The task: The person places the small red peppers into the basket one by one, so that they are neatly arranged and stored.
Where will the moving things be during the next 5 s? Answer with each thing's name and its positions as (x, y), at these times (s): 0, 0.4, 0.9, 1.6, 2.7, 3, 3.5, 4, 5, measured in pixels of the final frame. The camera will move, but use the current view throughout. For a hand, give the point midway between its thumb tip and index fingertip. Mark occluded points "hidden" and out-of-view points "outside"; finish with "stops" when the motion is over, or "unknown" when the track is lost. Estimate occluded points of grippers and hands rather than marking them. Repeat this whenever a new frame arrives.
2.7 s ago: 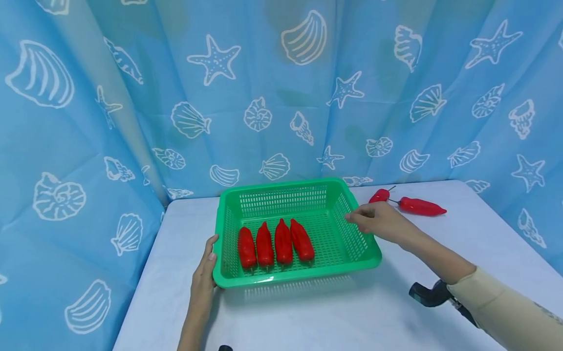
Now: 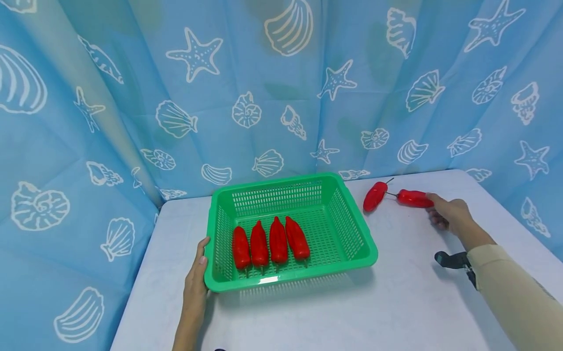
small red pepper: (416, 199) (416, 198) (410, 195) (407, 197) (393, 198) (391, 200) (389, 202) (381, 205) (361, 209)
right hand: (427, 202) (425, 200) (415, 199) (412, 200) (398, 202) (396, 203) (392, 203) (385, 205) (367, 210)

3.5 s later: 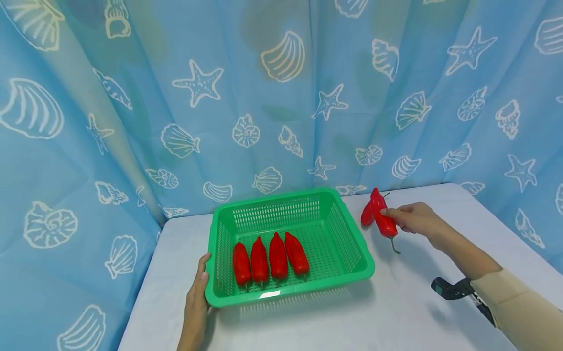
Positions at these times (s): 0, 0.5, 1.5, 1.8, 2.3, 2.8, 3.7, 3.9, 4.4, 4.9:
small red pepper: (383, 214) (375, 216) (356, 220) (347, 222) (333, 223) (319, 227) (307, 240) (307, 242) (305, 248) (305, 249)
right hand: (387, 215) (381, 217) (363, 222) (353, 224) (338, 225) (324, 229) (316, 241) (317, 243) (315, 248) (316, 248)

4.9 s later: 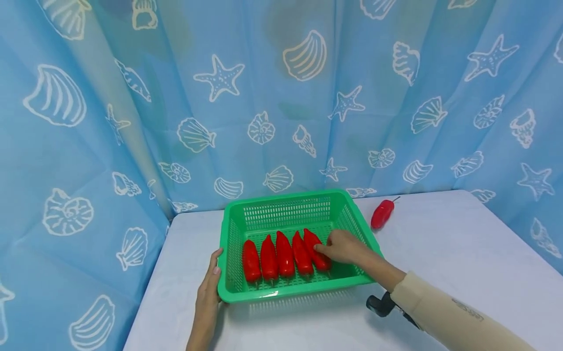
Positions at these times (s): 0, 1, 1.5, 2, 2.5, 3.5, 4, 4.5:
right hand: (326, 249) (336, 239) (350, 233) (371, 225) (385, 225) (384, 215) (387, 217) (387, 225)

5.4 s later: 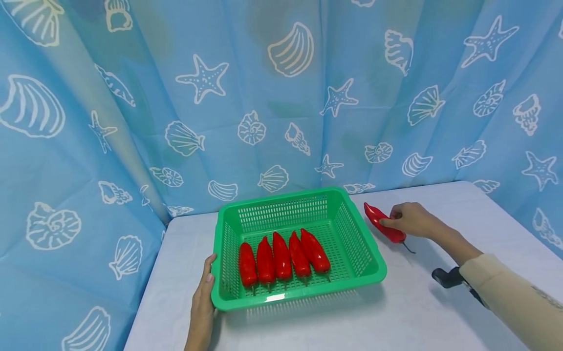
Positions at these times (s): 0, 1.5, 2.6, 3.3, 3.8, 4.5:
small red pepper: (384, 224) (381, 222) (358, 223) (340, 225) (329, 233) (323, 241)
right hand: (387, 224) (384, 221) (363, 221) (346, 223) (336, 230) (333, 240)

